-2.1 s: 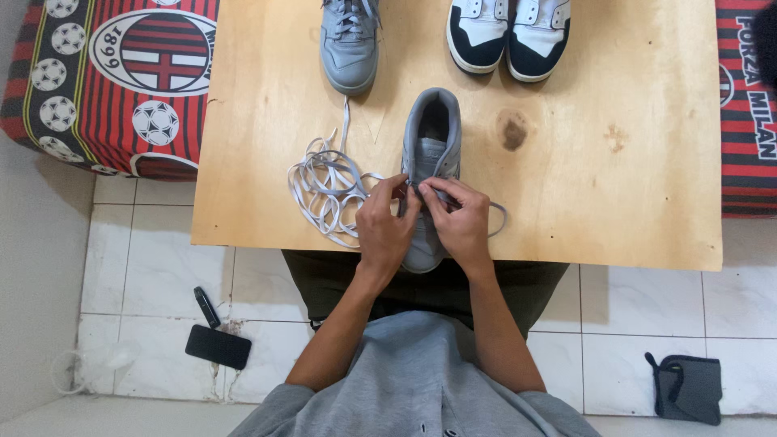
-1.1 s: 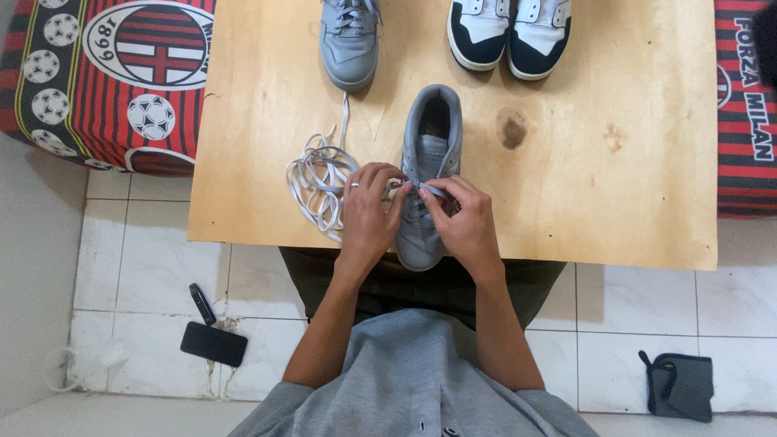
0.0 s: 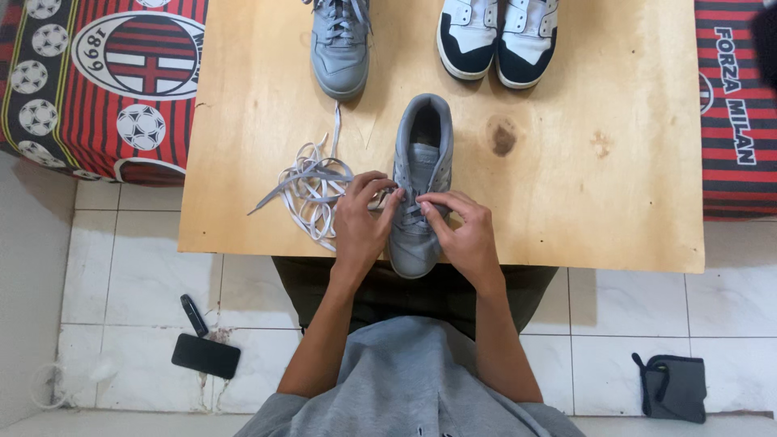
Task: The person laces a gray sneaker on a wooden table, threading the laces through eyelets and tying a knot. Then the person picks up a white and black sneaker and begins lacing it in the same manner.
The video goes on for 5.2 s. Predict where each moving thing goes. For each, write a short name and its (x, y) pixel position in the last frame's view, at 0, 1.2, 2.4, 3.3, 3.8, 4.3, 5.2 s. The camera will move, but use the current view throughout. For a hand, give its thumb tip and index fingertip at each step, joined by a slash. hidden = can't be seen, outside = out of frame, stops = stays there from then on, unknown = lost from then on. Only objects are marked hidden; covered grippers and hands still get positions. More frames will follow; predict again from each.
gray shoelace: (410, 199) (413, 204) (401, 215) (466, 216) (432, 245) (408, 208) (416, 208)
left hand: (400, 192)/(393, 187) (397, 204)/(391, 199) (402, 224)/(394, 219) (413, 217)/(420, 207) (413, 258)/(408, 245) (299, 211)/(298, 210) (405, 216)/(402, 198)
right hand: (424, 206)/(422, 198) (427, 209)/(425, 199) (398, 223)/(399, 202) (560, 232)/(547, 222) (506, 201)/(472, 196) (492, 208)/(490, 210) (433, 210)/(424, 202)

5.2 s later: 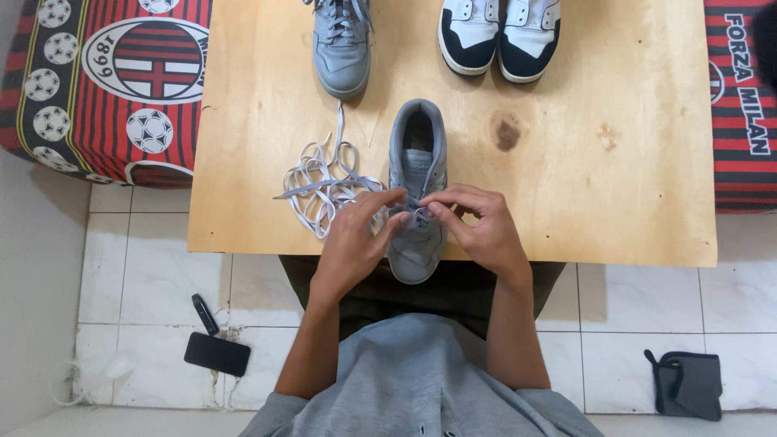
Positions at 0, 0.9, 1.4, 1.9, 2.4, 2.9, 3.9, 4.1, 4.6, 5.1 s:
left hand: (405, 216)/(402, 198) (413, 204)/(413, 196) (405, 202)/(413, 194) (414, 203)/(410, 201) stops
right hand: (432, 209)/(424, 201) (427, 197)/(440, 176) (430, 204)/(430, 190) (500, 163)/(499, 158) (427, 207)/(437, 200) (434, 204)/(443, 193) (492, 164)/(492, 168) (431, 192)/(446, 183) (468, 176)/(471, 178) (430, 200)/(442, 197)

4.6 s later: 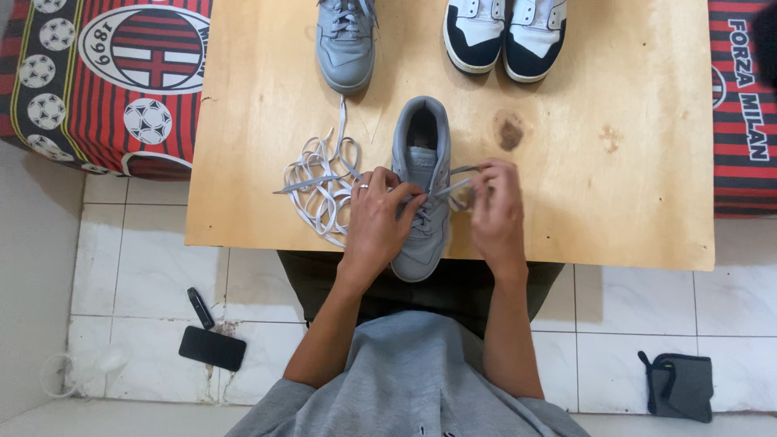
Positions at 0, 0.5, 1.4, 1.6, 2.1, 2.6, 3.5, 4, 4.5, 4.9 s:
gray shoelace: (435, 195) (429, 202) (466, 206) (478, 218) (438, 226) (411, 202) (415, 200) (437, 209) (431, 195) (425, 194)
left hand: (422, 202)/(416, 194) (422, 202)/(418, 194) (448, 209)/(445, 196) (457, 216)/(460, 202) (428, 240)/(424, 230) (288, 173)/(291, 162) (348, 169)/(352, 164) (438, 215)/(436, 197) (423, 202)/(387, 156) (417, 198)/(392, 153)
right hand: (476, 171)/(479, 174) (437, 195)/(449, 192) (507, 208)/(507, 202) (517, 209)/(516, 205) (444, 225)/(441, 215) (483, 211)/(482, 219) (523, 186)/(516, 185) (444, 215)/(435, 208) (436, 197)/(436, 189) (425, 188)/(426, 178)

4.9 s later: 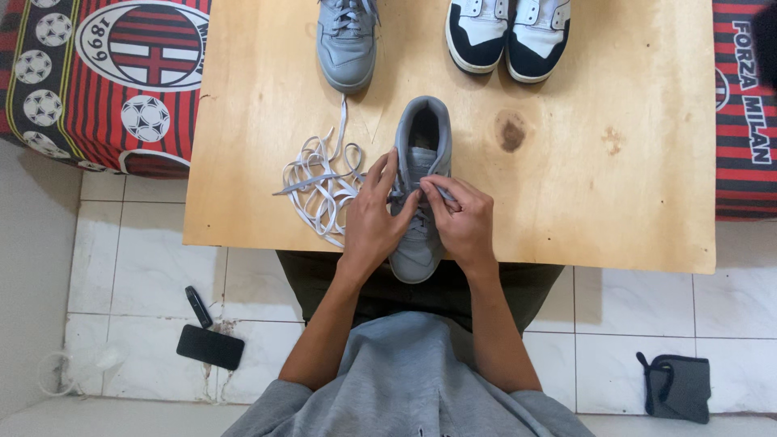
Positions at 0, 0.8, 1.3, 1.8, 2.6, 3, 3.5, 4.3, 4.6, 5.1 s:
gray shoelace: (425, 189) (426, 192) (409, 190) (407, 189) (406, 183) (410, 184) (402, 182) (397, 184) (388, 188) (392, 183)
left hand: (417, 194)/(392, 147) (407, 188)/(392, 150) (375, 174)/(377, 169) (387, 184)/(377, 168) (371, 173)/(373, 165) (361, 167)/(347, 149) (322, 157)/(325, 157) (355, 167)/(325, 148) (350, 183)/(327, 162) (367, 186)/(371, 188)
right hand: (425, 184)/(427, 174) (413, 182)/(416, 175) (414, 188)/(416, 182) (414, 191)/(417, 184) (417, 191)/(422, 184) (428, 192)/(431, 185) (427, 197)/(434, 186) (402, 213)/(405, 190) (386, 199)/(393, 188) (405, 198)/(408, 184)

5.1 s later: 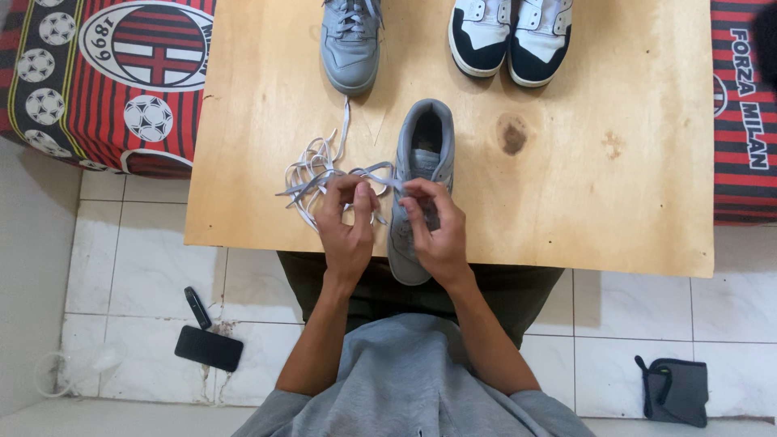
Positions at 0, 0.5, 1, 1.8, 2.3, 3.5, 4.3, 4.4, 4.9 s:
gray shoelace: (391, 185) (434, 187) (451, 211) (408, 203) (413, 194) (421, 200) (437, 187) (430, 194) (438, 188)
left hand: (366, 187)/(370, 189) (419, 209)/(423, 200) (401, 270)/(401, 260) (418, 216)/(419, 191) (414, 184)/(413, 172) (425, 183)/(427, 173) (425, 189)/(422, 187) (424, 190)/(421, 187) (421, 194)/(415, 185)
right hand: (404, 199)/(407, 185) (486, 210)/(494, 204) (486, 171)/(484, 161) (418, 204)/(414, 192) (421, 185)/(448, 157) (443, 190)/(446, 177) (515, 171)/(529, 150) (475, 177)/(476, 164) (513, 164)/(515, 166)

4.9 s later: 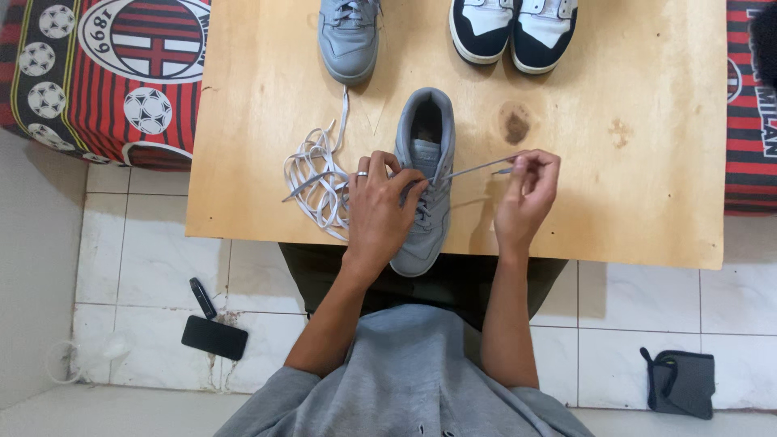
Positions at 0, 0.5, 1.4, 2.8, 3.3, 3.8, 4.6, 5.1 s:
gray shoelace: (442, 178) (430, 183) (444, 171) (468, 212) (435, 197) (418, 183) (415, 175) (418, 174)
left hand: (424, 185)/(418, 175) (424, 182)/(418, 173) (423, 183)/(416, 172) (443, 211)/(447, 201) (431, 206)/(422, 171) (404, 183)/(388, 159) (412, 170)/(398, 150) (404, 170)/(398, 151)
right hand: (520, 153)/(523, 155) (445, 180)/(452, 177) (479, 159)/(479, 169) (554, 237)/(533, 230) (453, 183)/(454, 176) (430, 184)/(431, 184) (423, 162)/(426, 150) (415, 161)/(417, 149)

